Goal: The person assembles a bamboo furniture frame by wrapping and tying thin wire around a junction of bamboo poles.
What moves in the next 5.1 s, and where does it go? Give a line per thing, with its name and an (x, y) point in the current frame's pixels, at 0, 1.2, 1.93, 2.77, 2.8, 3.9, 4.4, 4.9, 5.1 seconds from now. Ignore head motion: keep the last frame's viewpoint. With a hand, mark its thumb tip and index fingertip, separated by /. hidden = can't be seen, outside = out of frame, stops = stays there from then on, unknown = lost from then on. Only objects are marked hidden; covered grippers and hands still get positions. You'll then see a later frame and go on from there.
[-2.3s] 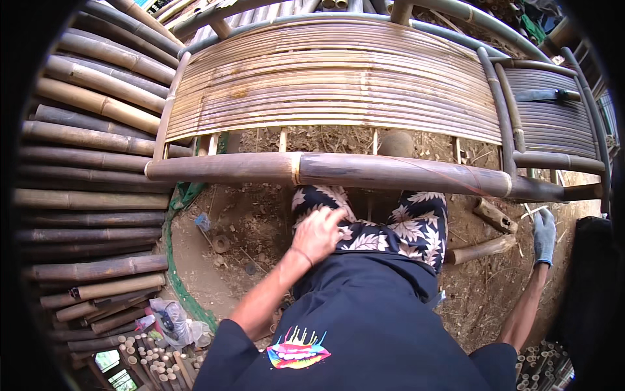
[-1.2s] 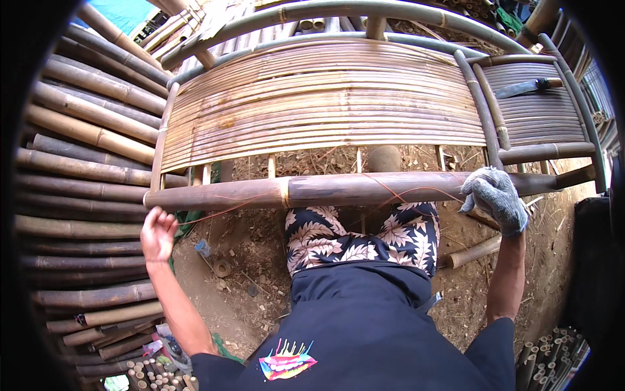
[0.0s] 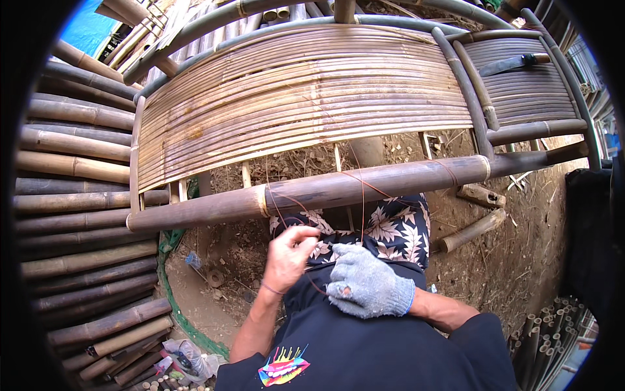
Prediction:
thin copper wire: (314, 283) (337, 281) (308, 205) (311, 268) (313, 267) (301, 138) (292, 201) (313, 200) (266, 130)
left hand: (315, 240)/(317, 236) (323, 281)/(320, 279) (304, 166)/(298, 173) (298, 279)/(307, 286) (301, 281)/(310, 288) (203, 157)/(211, 156) (126, 230)/(128, 222) (119, 248)/(124, 212) (229, 167)/(231, 105)
right hand: (336, 304)/(335, 293) (355, 237)/(349, 248) (345, 263)/(343, 274) (349, 253)/(343, 266) (349, 253)/(341, 266) (423, 101)/(416, 102) (466, 133)/(463, 140) (462, 171)/(450, 178) (335, 222)/(320, 223)

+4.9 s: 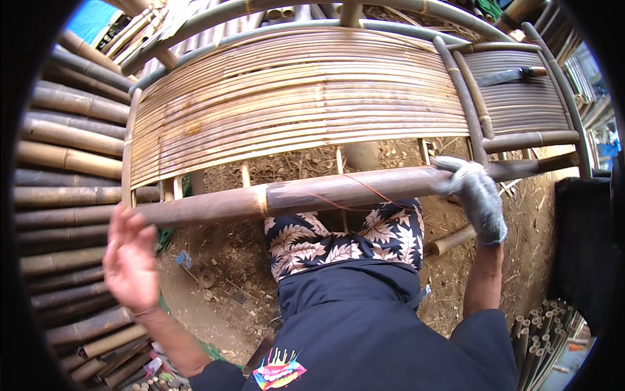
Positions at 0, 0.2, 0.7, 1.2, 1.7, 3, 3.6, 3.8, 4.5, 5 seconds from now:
thin copper wire: (327, 200) (288, 126) (281, 212) (336, 207) (343, 218) (321, 264) (304, 213) (307, 211) (305, 290) (212, 300)
left hand: (113, 244)/(118, 205) (249, 162)/(252, 97) (183, 217)/(174, 207) (328, 211)/(322, 200) (327, 230)/(329, 224) (320, 276)/(325, 276) (297, 223)/(308, 216) (294, 217)/(308, 212) (301, 259)/(312, 263) (125, 358)/(122, 347)
right hand: (465, 178)/(453, 185) (351, 223)/(332, 224) (399, 157)/(403, 179) (365, 196)/(363, 208) (341, 240)/(352, 251) (326, 250)/(325, 247) (314, 262)/(310, 261) (313, 263)/(310, 264) (296, 254)/(289, 246) (251, 275)/(256, 271)

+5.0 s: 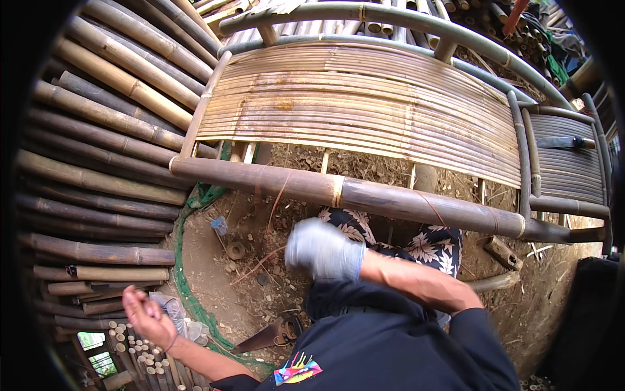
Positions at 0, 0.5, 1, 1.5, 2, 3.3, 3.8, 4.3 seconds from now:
thin copper wire: (256, 267) (323, 171) (326, 178) (326, 178) (324, 171) (320, 184) (329, 175) (326, 171)
left hand: (132, 292)/(133, 280) (305, 161)/(303, 162) (323, 182)/(318, 183) (320, 177)/(325, 178) (321, 173)/(320, 176) (310, 190)/(308, 189) (326, 174)/(328, 176) (323, 170)/(321, 171)
right hand: (303, 255)/(308, 254) (352, 176)/(358, 172) (332, 182)/(335, 181) (337, 187)/(340, 185) (330, 174)/(322, 165) (337, 174)/(343, 178) (332, 172)/(338, 177) (329, 173)/(331, 171)

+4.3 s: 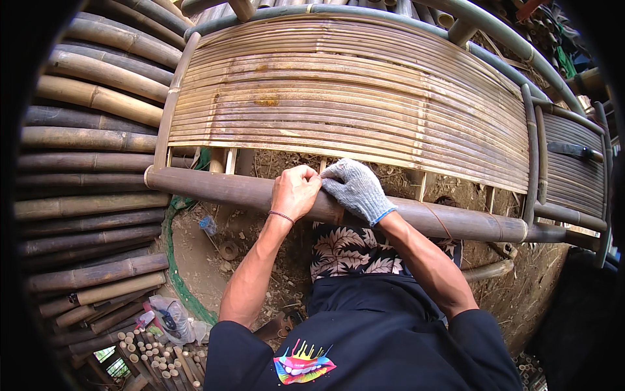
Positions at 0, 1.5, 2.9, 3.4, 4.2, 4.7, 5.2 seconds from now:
thin copper wire: hidden hidden hidden hidden (439, 216) (507, 272) (389, 247)
left hand: (317, 177)/(314, 176) (319, 178)/(320, 182) (222, 235)/(229, 231) (219, 223)/(211, 218) (426, 201)/(422, 212) (164, 256)/(168, 257) (361, 224)/(377, 233)
right hand: (324, 183)/(325, 178) (332, 183)/(336, 176) (484, 105)/(487, 93) (538, 87)/(534, 86) (445, 253)/(452, 214) (573, 247)/(573, 246) (405, 260)/(412, 255)

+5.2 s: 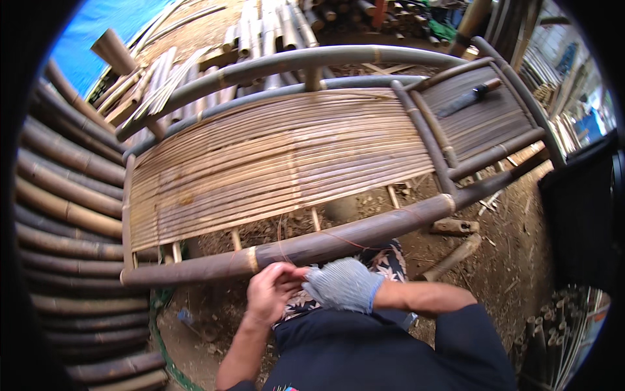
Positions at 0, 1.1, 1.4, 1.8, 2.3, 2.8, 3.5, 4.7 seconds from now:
thin copper wire: (298, 275) (306, 260) (304, 272) (304, 273) (289, 303) (183, 266) (183, 264) (181, 261)
left hand: (269, 265)/(285, 268) (297, 290)/(308, 297) (282, 279)/(291, 270) (302, 282)/(312, 277) (288, 307)/(294, 304) (158, 264)/(160, 266) (176, 265)/(182, 269) (179, 261)/(184, 264)
right hand: (314, 280)/(321, 274) (309, 282)/(299, 274) (312, 294)/(313, 292) (315, 311)/(315, 305) (285, 298)/(285, 294) (206, 254)/(208, 243) (193, 263)/(196, 261) (188, 260)/(176, 242)

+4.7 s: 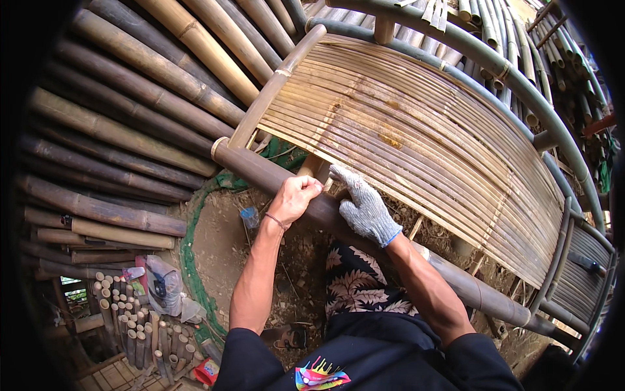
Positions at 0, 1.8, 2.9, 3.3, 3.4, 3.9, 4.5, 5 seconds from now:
thin copper wire: (325, 190) (328, 193) (324, 189) (314, 189) (315, 190) (275, 205) hidden hidden
long thin bamboo slat: (435, 221) (435, 221) (435, 221) (435, 221) (435, 221) (441, 223) (447, 226) (441, 256)
left hand: (320, 187)/(321, 191) (319, 187)/(319, 189) (319, 187)/(320, 190) (301, 185)/(294, 184) (297, 196)/(288, 200) (233, 192)/(240, 212) (390, 210)/(398, 198) (380, 235)/(385, 221)
right hand: (339, 199)/(338, 168) (339, 191)/(336, 179) (328, 196)/(328, 185) (336, 187)/(344, 191) (335, 188)/(342, 189) (292, 202)/(305, 201) (511, 277)/(518, 269) (512, 289)/(510, 291)

